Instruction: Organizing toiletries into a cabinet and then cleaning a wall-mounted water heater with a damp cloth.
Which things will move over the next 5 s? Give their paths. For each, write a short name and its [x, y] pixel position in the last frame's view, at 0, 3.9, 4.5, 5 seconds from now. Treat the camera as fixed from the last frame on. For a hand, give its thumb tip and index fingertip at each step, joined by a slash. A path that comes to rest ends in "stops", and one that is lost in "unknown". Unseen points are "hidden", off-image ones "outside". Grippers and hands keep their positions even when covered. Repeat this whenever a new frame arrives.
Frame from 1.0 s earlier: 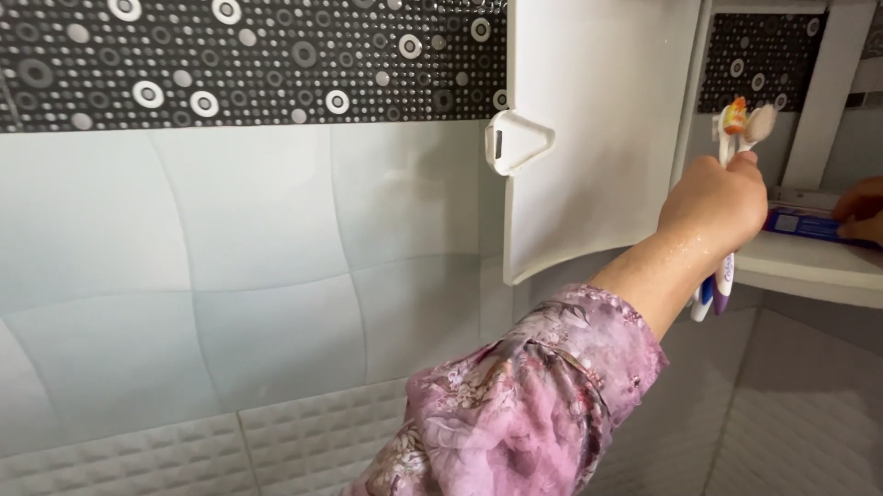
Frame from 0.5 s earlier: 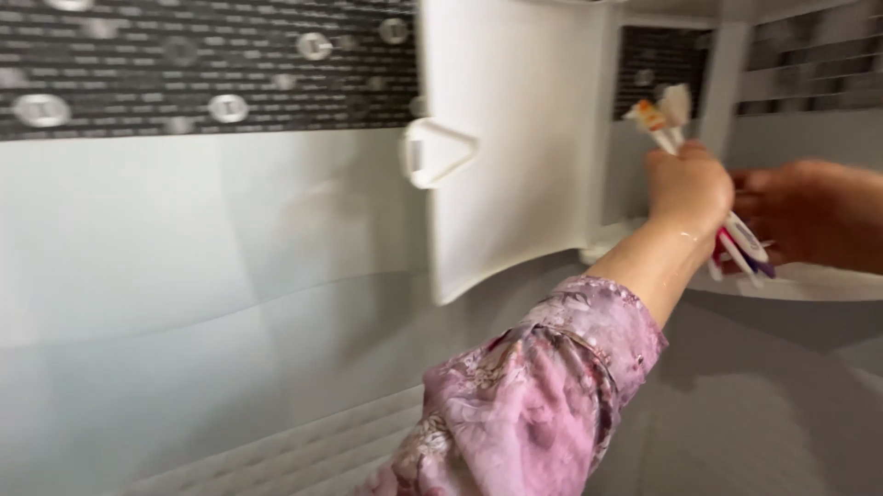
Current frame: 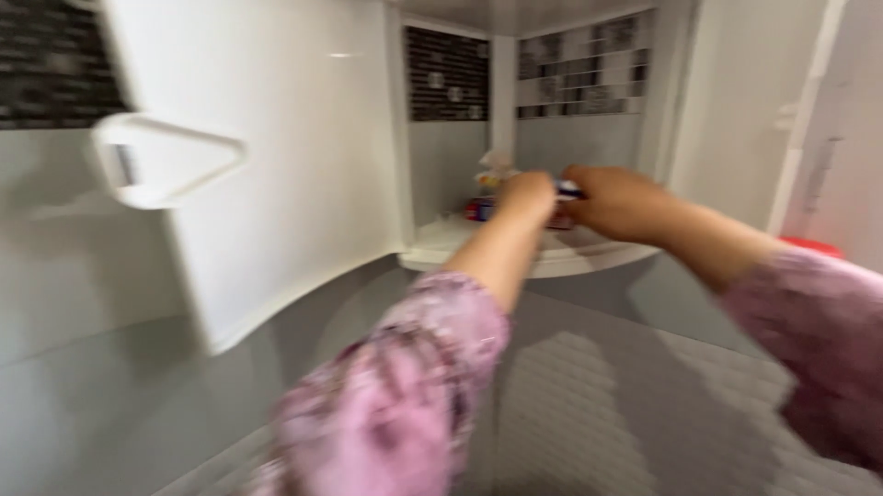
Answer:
bunch of toothbrushes: [535, 187] [565, 212] [571, 213] [554, 222]
left hand: [544, 166]/[539, 175] [537, 192]/[540, 181] [528, 192]/[529, 186] [520, 207]/[522, 196]

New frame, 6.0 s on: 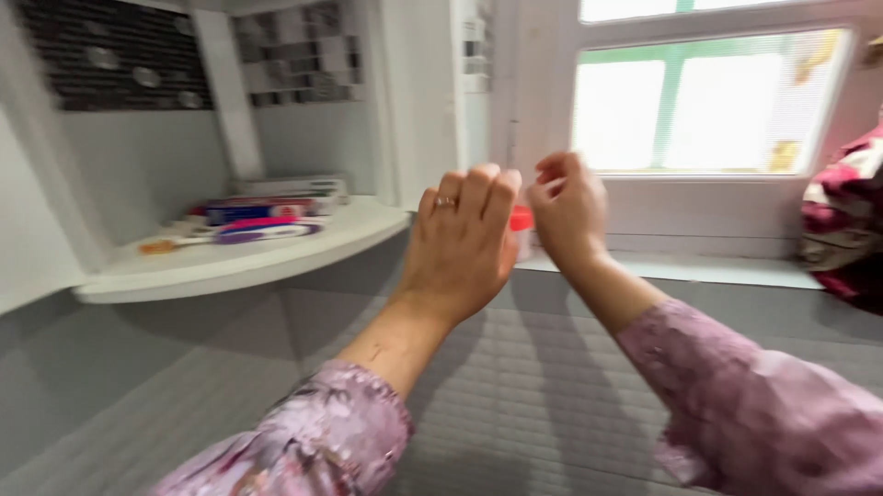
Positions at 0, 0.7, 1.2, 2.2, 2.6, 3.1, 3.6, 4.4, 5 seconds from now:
small white jar with red lid: [520, 231] [535, 219] [642, 138] outside outside outside outside outside outside
left hand: [500, 217]/[505, 166] [517, 258]/[512, 218] [647, 177]/[589, 111] outside outside outside outside outside outside
right hand: [536, 183]/[543, 167] [516, 214]/[553, 194] [653, 138]/[636, 97] outside outside outside outside outside outside

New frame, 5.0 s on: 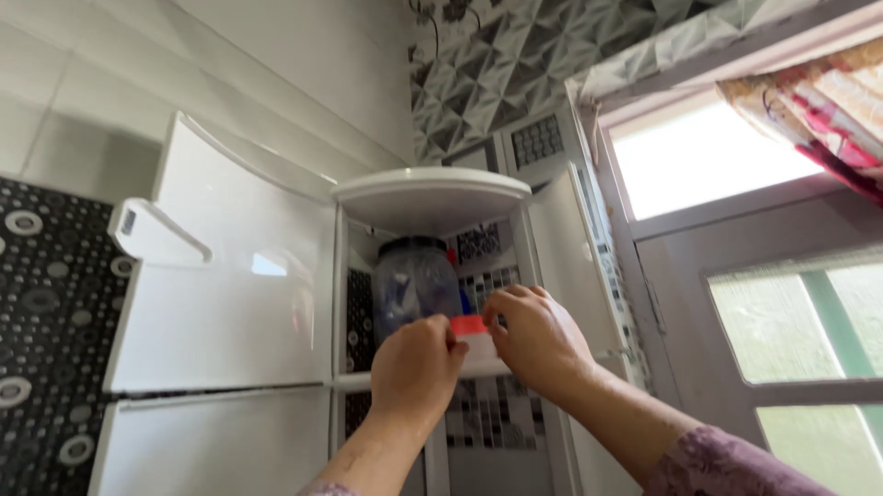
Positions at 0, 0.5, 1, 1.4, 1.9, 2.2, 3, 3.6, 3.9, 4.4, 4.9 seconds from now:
small white jar with red lid: [473, 344] [479, 381] [479, 381] [479, 381] [479, 381] hidden hidden hidden hidden hidden hidden
wide white upper cabinet door with latch: [228, 269] [228, 269] [197, 300] [293, 304] [397, 287] [390, 284] [391, 285] [406, 285] [395, 286] [399, 288] [395, 329]
narrow white upper cabinet door: [568, 262] [568, 262] [548, 284] [550, 286] [520, 281] [509, 281] [512, 279] [526, 278] [519, 282] [514, 288] [517, 321]
left hand: [463, 344]/[447, 351] [366, 327]/[353, 319] [138, 337]/[47, 308] [268, 318]/[246, 276] [486, 394]/[443, 298] [464, 402]/[461, 333] [444, 371]/[455, 317] [459, 368]/[475, 327] [460, 366]/[473, 341] [446, 398]/[469, 340] [293, 439]/[291, 412]
right hand: [493, 333]/[493, 323] [554, 331]/[579, 274] [533, 352]/[581, 318] [539, 366]/[568, 315] [517, 395]/[519, 341] [532, 373]/[519, 326] [528, 348]/[524, 310] [527, 344]/[523, 302] [524, 339]/[516, 301] [495, 367]/[512, 305] [434, 432]/[457, 360]

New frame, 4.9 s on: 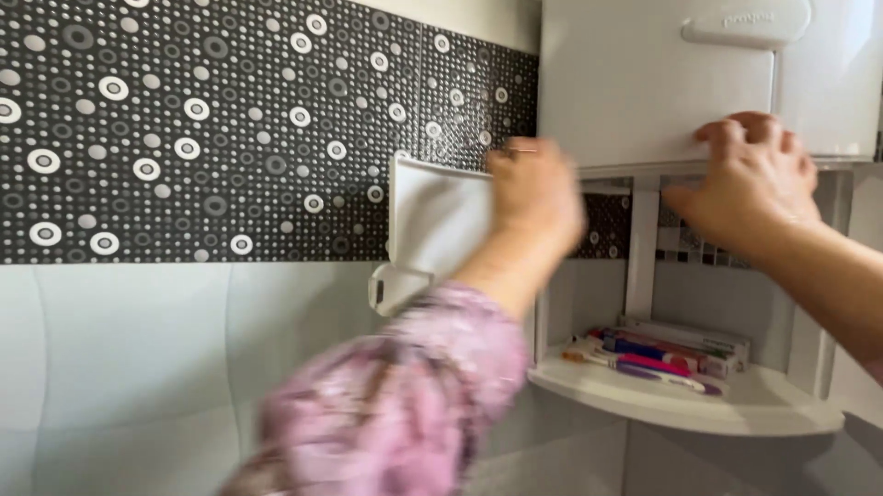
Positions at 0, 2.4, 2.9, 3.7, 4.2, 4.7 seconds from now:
wide white lower cabinet door with latch: [441, 255] [624, 249] [633, 245] [639, 246] [621, 286] hidden
narrow white lower cabinet door: [862, 331] [808, 255] [818, 257] [837, 262] [823, 307] hidden
left hand: [544, 184]/[540, 167] [753, 225]/[727, 130] [734, 251]/[745, 163] [743, 250]/[756, 190] outside unknown
right hand: [675, 200]/[717, 132] [763, 245]/[789, 145] unknown

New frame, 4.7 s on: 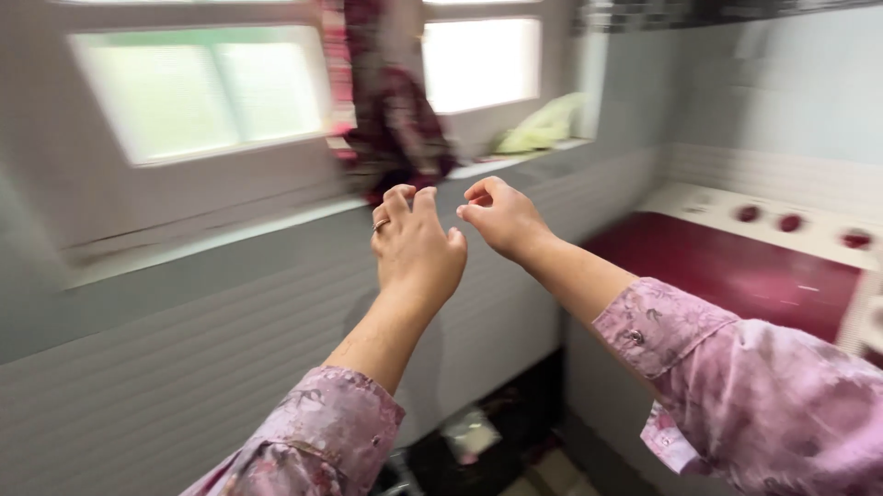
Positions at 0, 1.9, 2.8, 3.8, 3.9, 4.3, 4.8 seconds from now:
black cloth: hidden [789, 231] [803, 269] [783, 314] [786, 327] [612, 305] [759, 235]
white corrugated drain hose: hidden [789, 369] [810, 423] [737, 466] [737, 466] hidden hidden
left hand: [452, 234]/[423, 191] [650, 285]/[636, 281] [612, 284]/[595, 284] [571, 272]/[564, 280] [577, 276]/[572, 285] [584, 269]/[583, 281] [610, 262]/[592, 269]
right hand: [460, 211]/[469, 200] [782, 269]/[809, 270] [792, 269]/[829, 267] [779, 330]/[784, 311] [779, 343]/[801, 328] [616, 300]/[609, 283] [745, 241]/[770, 232]

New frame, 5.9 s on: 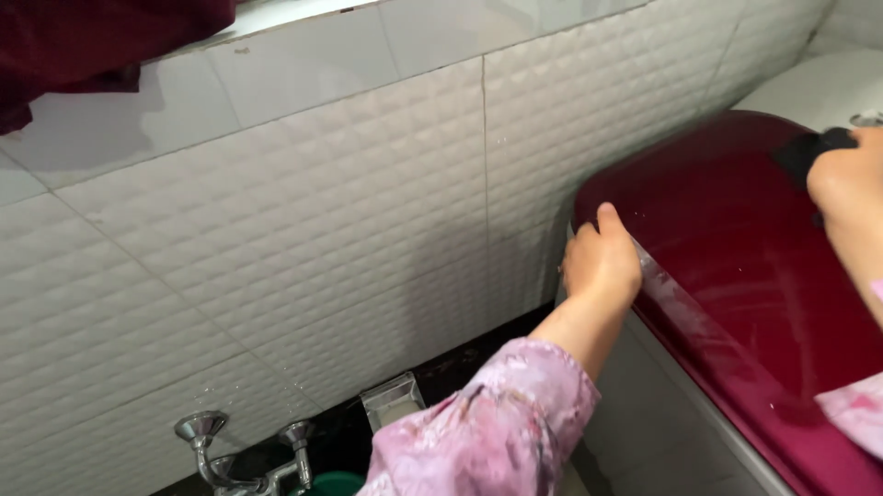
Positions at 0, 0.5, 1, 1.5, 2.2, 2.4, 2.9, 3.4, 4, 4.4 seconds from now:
black cloth: [667, 200] [558, 194] [430, 386] [357, 476] [295, 429] [288, 420] [276, 416] [299, 411] [257, 404] [270, 405]
chrome tap lever handle: hidden hidden outside [175, 466] [174, 417] [169, 418] [120, 424] stops
left hand: [602, 203]/[596, 228] [507, 224]/[523, 241] [336, 356]/[340, 357] [216, 433]/[185, 436] [183, 407]/[198, 395] [188, 405]/[194, 391] [236, 414]/[244, 390] [279, 400]/[275, 401] [235, 417]/[212, 401] [255, 406]/[279, 399]

